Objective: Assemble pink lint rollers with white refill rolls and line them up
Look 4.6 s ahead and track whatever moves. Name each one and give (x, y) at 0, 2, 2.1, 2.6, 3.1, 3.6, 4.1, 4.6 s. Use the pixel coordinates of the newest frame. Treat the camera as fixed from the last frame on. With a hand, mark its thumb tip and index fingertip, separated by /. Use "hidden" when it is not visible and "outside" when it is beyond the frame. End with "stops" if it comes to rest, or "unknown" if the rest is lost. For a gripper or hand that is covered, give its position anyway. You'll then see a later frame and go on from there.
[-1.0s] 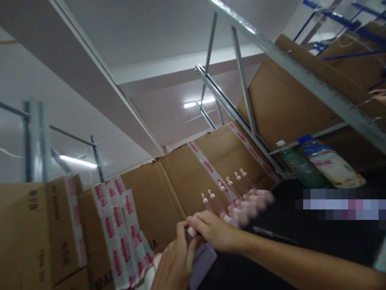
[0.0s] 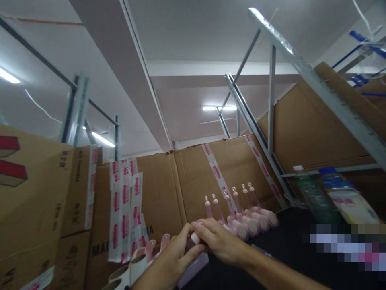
pink lint roller with heart-topped handle: (194, 243) (197, 279) (200, 281) (205, 280) (197, 274) (185, 274) (182, 276) (184, 279)
right hand: (193, 224)/(196, 242) (203, 273)/(214, 286) (204, 276)/(216, 288) (212, 274)/(224, 288) (212, 259)/(220, 273) (220, 258)/(222, 266) (226, 261)/(223, 274) (228, 268)/(230, 286)

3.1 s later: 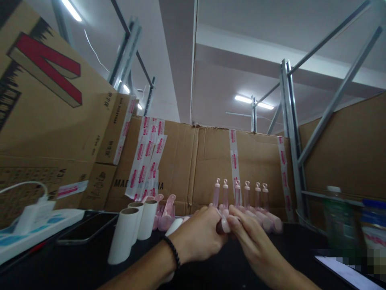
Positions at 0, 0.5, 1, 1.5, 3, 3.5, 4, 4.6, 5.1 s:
pink lint roller with heart-topped handle: (208, 228) (193, 224) (190, 225) (192, 228) (199, 202) (185, 203) (175, 198) (174, 197) (183, 205)
left hand: (226, 234)/(224, 245) (219, 233)/(222, 235) (222, 231)/(221, 235) (225, 238)/(221, 246) (201, 195)/(209, 193) (190, 176)/(191, 180) (182, 168)/(175, 171) (170, 167)/(166, 171) (182, 173)/(176, 176)
right hand: (230, 221)/(230, 237) (231, 226)/(229, 233) (236, 230)/(231, 239) (237, 237)/(236, 251) (203, 170)/(209, 188) (205, 186)/(201, 192) (197, 235)/(198, 227) (203, 231)/(200, 204) (202, 223)/(201, 205)

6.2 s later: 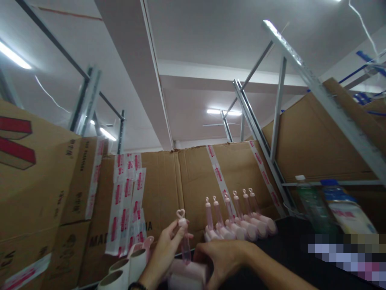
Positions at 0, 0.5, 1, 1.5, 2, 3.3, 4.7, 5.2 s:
pink lint roller with heart-topped handle: (186, 258) (185, 251) (189, 247) (197, 235) (200, 234) (201, 230) stops
translucent roller cover: (188, 277) (181, 277) (192, 277) (199, 253) (201, 251) hidden hidden hidden
left hand: (189, 224)/(189, 224) (186, 225)/(188, 228) (181, 226)/(180, 222) (173, 249)/(176, 232) (168, 261)/(175, 242) (170, 259)/(174, 242) unknown
right hand: outside/(196, 268) outside/(167, 280) (189, 283)/(187, 270) (200, 255)/(196, 249) (204, 260)/(198, 247) (189, 258)/(188, 254) (191, 276)/(187, 260) (193, 279)/(197, 267)

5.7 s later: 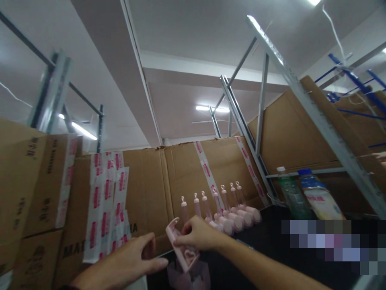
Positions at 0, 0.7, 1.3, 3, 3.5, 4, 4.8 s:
pink roller frame: (179, 246) (163, 225) (155, 224) (224, 289) stops
translucent roller cover: (189, 276) (189, 276) (189, 276) (189, 276) (181, 280) (178, 281) (180, 277)
clear pink handle tube: (184, 239) (164, 226) (165, 223) (227, 249) stops
pink heart-shaped handle cap: (190, 256) (173, 246) (158, 238) (228, 272) stops
white refill roll: hidden (140, 286) (140, 286) (140, 286) (143, 284) (150, 282) (148, 284)
round pink end cap: hidden (183, 281) (183, 281) (183, 281) (182, 278) (180, 285) outside
round pink end cap: hidden hidden hidden (199, 285) (202, 286) (194, 289) outside
right hand: (176, 245)/(185, 247) (166, 217)/(168, 222) (167, 215)/(173, 223) (207, 247)/(216, 243) outside/(197, 279) outside/(183, 273) outside/(180, 268)

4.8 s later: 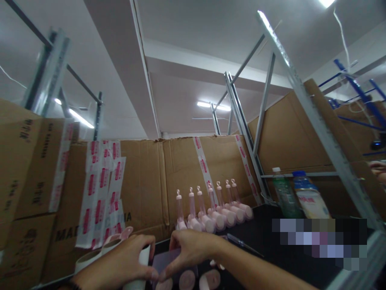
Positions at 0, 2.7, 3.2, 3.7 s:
translucent roller cover: (171, 265) (185, 262) stops
white refill roll: (139, 270) (149, 270) (149, 271) hidden
round pink end cap: (164, 284) (142, 257) (145, 258) (146, 256)
left hand: (152, 277)/(152, 265) (142, 280)/(154, 254) (141, 283)/(155, 254) unknown
right hand: (166, 285)/(171, 256) (143, 263)/(153, 251) (155, 255)/(147, 257) (152, 265)/(156, 263)

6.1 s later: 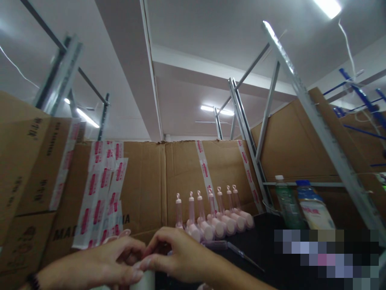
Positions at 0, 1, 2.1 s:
right hand: (137, 272)/(144, 262) (138, 272)/(136, 264) (130, 286)/(131, 267)

